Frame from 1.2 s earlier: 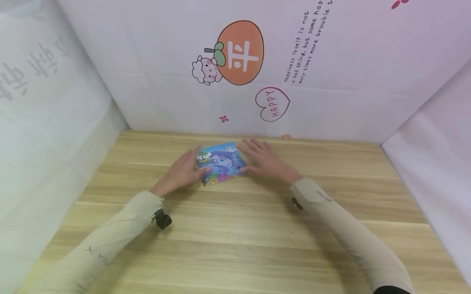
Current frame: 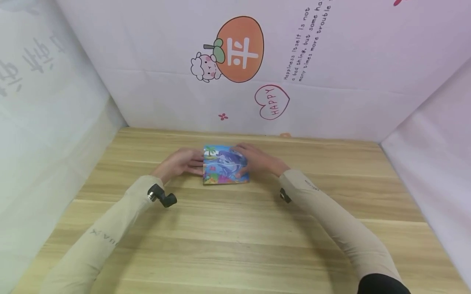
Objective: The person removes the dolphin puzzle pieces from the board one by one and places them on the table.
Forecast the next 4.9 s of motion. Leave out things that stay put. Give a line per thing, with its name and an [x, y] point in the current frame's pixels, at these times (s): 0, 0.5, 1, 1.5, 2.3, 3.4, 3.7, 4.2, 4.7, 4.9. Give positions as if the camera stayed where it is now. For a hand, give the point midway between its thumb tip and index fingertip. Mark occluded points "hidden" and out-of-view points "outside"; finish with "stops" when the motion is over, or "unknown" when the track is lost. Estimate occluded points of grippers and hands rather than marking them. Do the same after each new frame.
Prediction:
palm tree puzzle piece: [211, 152] [212, 151] [215, 152] [216, 153] [216, 153] [216, 153] [216, 153] [216, 154] [226, 152] [240, 150]
left hand: [207, 154] [210, 156] [212, 160] stops
right hand: [237, 161] [234, 162] [228, 158] [221, 158] [223, 159] [225, 152] [227, 150] [225, 152] [235, 148] [248, 146]

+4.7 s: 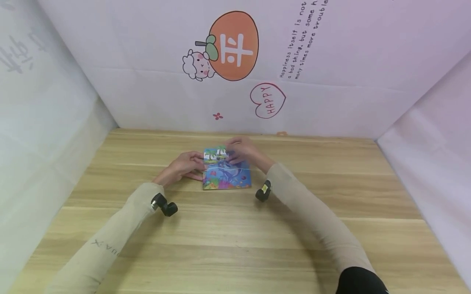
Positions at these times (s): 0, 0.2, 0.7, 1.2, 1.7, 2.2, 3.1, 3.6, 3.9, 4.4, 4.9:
palm tree puzzle piece: [222, 153] [236, 151] [263, 153] [265, 155] stops
right hand: [230, 148] [243, 146] [270, 148] [273, 151] [272, 153] [270, 148] [250, 148] [232, 159] [230, 161] stops

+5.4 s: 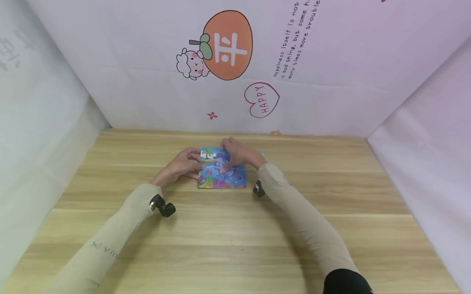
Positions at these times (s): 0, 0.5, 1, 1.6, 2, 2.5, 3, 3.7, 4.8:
purple dolphin head puzzle piece: [222, 154] [224, 152] [222, 153] [224, 153] [229, 153] [240, 152] [253, 150] [276, 151] [280, 158]
right hand: [225, 160] [226, 161] [229, 153] [233, 151] [239, 151] [249, 149] [261, 147] [283, 147] [290, 155]

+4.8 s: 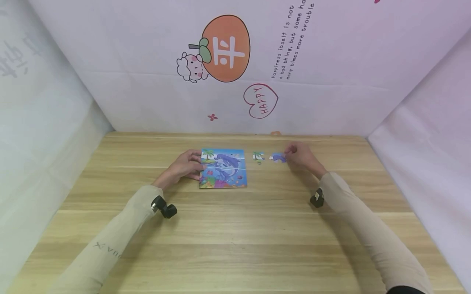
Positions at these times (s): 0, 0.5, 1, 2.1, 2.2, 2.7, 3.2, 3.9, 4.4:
right hand: [290, 155] [290, 154] [288, 153] [246, 152] [244, 152] [236, 159] [235, 159] [237, 160] [234, 162]

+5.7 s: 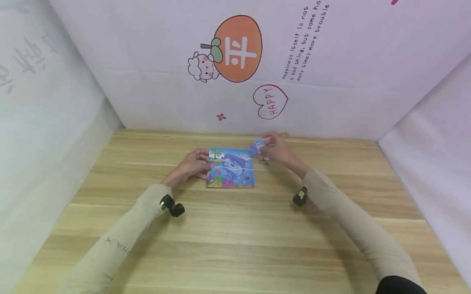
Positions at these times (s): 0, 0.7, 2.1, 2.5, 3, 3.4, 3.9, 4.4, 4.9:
blue corner puzzle piece: [258, 147] [286, 146] [307, 161] stops
right hand: [265, 144] [295, 141] [315, 159] [316, 156] [290, 151] [260, 154] [230, 163] [219, 168] [220, 170]

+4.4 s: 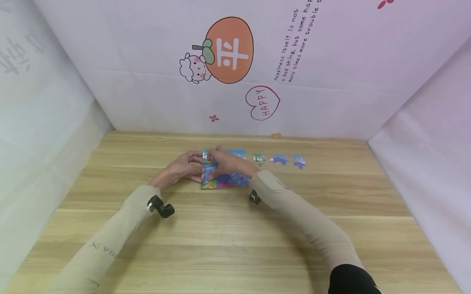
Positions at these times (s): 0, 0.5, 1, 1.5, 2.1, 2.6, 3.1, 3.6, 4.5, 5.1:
blue ocean edge puzzle piece: [209, 167] [210, 167] [210, 165] [211, 165] [216, 162] [233, 160] [253, 163] [262, 170] stops
right hand: [212, 169] [213, 171] [215, 170] [220, 163] [223, 156] [240, 154] [261, 160] [271, 165] [273, 171] [275, 173]

